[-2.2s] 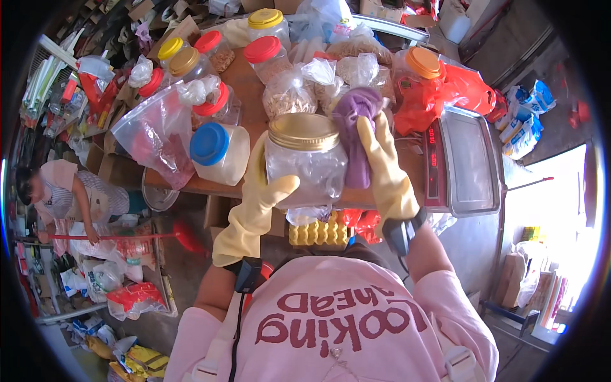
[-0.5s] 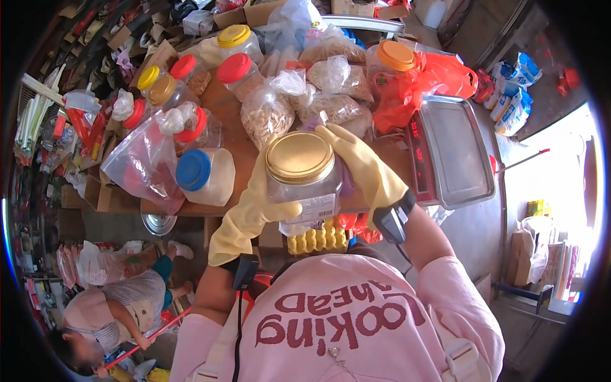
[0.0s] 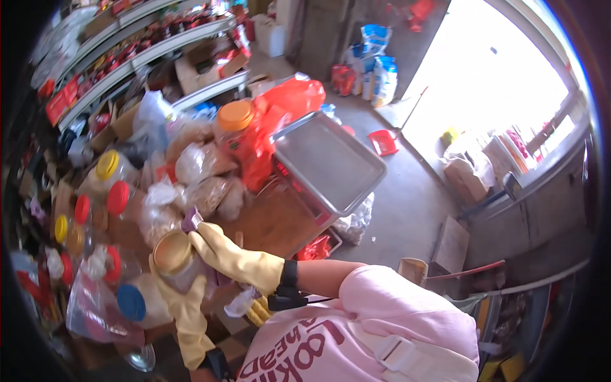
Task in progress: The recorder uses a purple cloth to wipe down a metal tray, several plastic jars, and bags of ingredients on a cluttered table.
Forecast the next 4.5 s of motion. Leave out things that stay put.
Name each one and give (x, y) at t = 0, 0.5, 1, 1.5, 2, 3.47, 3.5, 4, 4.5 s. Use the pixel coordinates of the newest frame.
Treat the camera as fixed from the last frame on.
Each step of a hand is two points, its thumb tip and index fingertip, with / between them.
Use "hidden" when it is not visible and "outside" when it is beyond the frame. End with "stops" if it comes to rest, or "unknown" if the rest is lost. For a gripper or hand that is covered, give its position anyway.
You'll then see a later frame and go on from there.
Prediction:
clear square jar with gold lid: (179, 261) (209, 284) (202, 279) (208, 268) (213, 288) (199, 288) (198, 287) (196, 284) (183, 276)
purple cloth: (196, 227) (235, 252) (234, 259) (236, 229) (194, 271) (207, 242) (203, 240) (179, 280) (176, 260)
left hand: (205, 279)/(151, 256) (228, 330)/(147, 249) (215, 323)/(146, 250) (227, 290)/(173, 260) (225, 280)/(186, 265) (224, 303)/(178, 292) (221, 303)/(177, 291) (195, 292)/(184, 274) (167, 284)/(180, 263)
right hand: (193, 255)/(190, 236) (194, 253)/(181, 243) (193, 254)/(191, 250) (223, 204)/(221, 206) (194, 273)/(193, 261) (207, 244)/(200, 231) (201, 242)/(196, 230) (201, 283)/(194, 279) (194, 269)/(179, 258)

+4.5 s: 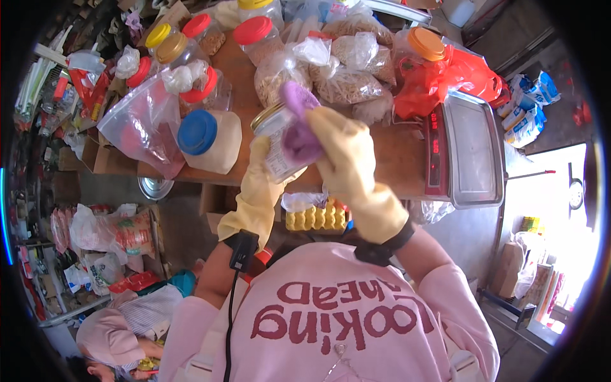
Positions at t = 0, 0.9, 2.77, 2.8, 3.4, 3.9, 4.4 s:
clear square jar with gold lid: (280, 143) (261, 95) (305, 152) (304, 152) (320, 173) (319, 177) (299, 137)
purple cloth: (301, 122) (309, 121) (362, 120) (358, 119) (336, 121) (339, 122) (343, 118)
left hand: (259, 140)/(284, 128) (241, 122)/(246, 107) (276, 176)/(289, 125) (276, 178)/(289, 125) (321, 212)/(283, 131) (313, 218)/(282, 138) (257, 154)/(278, 128)
right hand: (313, 145)/(308, 123) (291, 159)/(286, 136) (364, 125)/(347, 106) (360, 121)/(345, 104) (339, 122)/(339, 111) (335, 128)/(333, 119) (345, 116)/(336, 97)

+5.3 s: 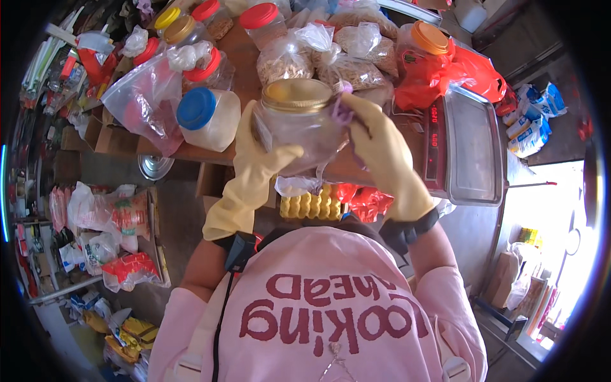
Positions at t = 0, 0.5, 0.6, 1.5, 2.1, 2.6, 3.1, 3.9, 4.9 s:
clear square jar with gold lid: (300, 124) (305, 125) (308, 129) (300, 156) (286, 153) (289, 166) (281, 162) (246, 155) (313, 115)
purple cloth: (344, 113) (355, 110) (368, 126) (344, 131) (294, 130) (281, 138) (271, 128) (299, 121) (366, 111)
left hand: (297, 150)/(255, 102) (308, 152)/(259, 98) (302, 159)/(267, 96) (269, 161)/(280, 156) (308, 175)/(284, 118) (302, 171)/(275, 119) (294, 186)/(274, 132) (231, 154)/(251, 146) (306, 105)/(306, 117)
right hand: (351, 125)/(347, 100) (352, 133)/(346, 121) (368, 123)/(359, 105) (352, 150)/(337, 116) (316, 151)/(297, 132) (308, 146)/(288, 136) (290, 135)/(280, 120) (294, 122)/(296, 108) (367, 110)/(370, 92)

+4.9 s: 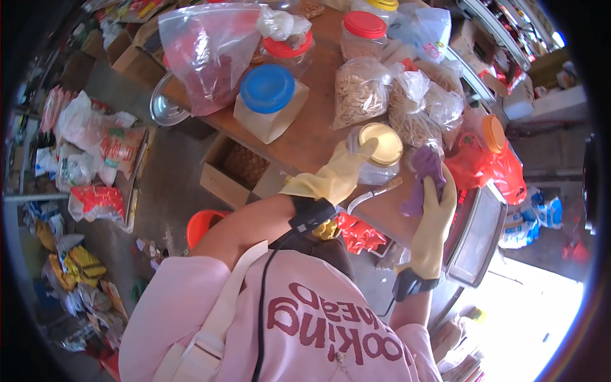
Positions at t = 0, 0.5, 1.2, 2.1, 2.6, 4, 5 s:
plastic jar with blue lid: (270, 100) (270, 100) (289, 119) (285, 121) (293, 120) (304, 118) (301, 123)
purple cloth: (425, 177) (413, 173) (304, 83) (264, 103) (281, 101) (295, 121) (291, 93)
left hand: (375, 142)/(359, 145) (279, 135)/(235, 107) (299, 144)/(267, 102) (294, 144)/(280, 101) (300, 149)/(281, 101) (303, 150)/(279, 98) (306, 149)/(285, 101)
right hand: (428, 178)/(435, 161) (422, 179)/(422, 158) (302, 94)/(304, 72) (285, 125)/(270, 107) (281, 117)/(291, 83) (309, 146)/(295, 135) (298, 100)/(290, 97)

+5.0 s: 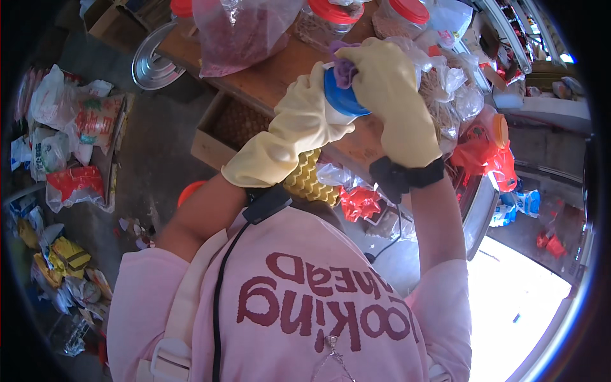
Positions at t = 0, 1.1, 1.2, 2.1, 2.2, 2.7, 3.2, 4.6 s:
purple cloth: (344, 65) (406, 136) (406, 117) (387, 102) (374, 93) (387, 134) (373, 148) (378, 119)
left hand: (345, 125)/(328, 71) (343, 124)/(321, 72) (343, 124)/(325, 75) (342, 125)/(325, 70) (343, 124)/(323, 72) (338, 126)/(317, 63) (339, 123)/(324, 76) (338, 126)/(322, 73)
right hand: (351, 73)/(342, 68) (405, 131)/(401, 105) (406, 126)/(403, 96) (389, 95)/(373, 67) (385, 105)/(370, 75) (397, 127)/(397, 98) (378, 130)/(384, 94) (379, 119)/(370, 96)

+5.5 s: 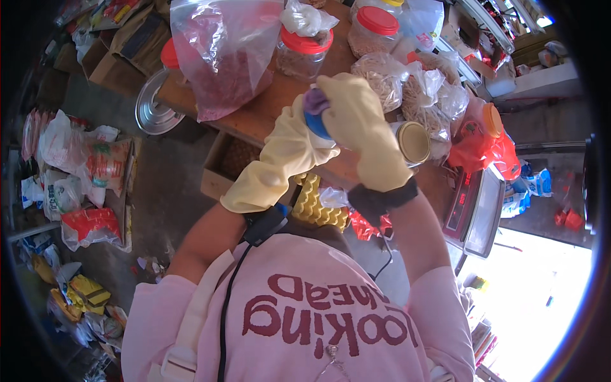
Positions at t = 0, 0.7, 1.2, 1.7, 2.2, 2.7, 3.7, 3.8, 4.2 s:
plastic jar with blue lid: (322, 122) (325, 118) (323, 119) (320, 118) (303, 110) (300, 123) (315, 132) (313, 127) (306, 124)
purple cloth: (316, 100) (340, 119) (347, 126) (380, 139) (356, 150) (375, 127) (357, 122) (357, 138) (343, 141)
left hand: (335, 152)/(314, 101) (330, 153)/(310, 102) (325, 154)/(305, 103) (325, 148)/(305, 101) (304, 127)/(289, 93) (285, 151)/(291, 107) (292, 154)/(306, 101) (287, 139)/(290, 94) (282, 149)/(285, 115)
right hand: (333, 106)/(318, 93) (355, 140)/(342, 119) (348, 140)/(348, 115) (379, 142)/(376, 119) (354, 152)/(360, 125) (373, 146)/(378, 121) (359, 116)/(348, 115) (362, 131)/(350, 130) (344, 148)/(334, 130)

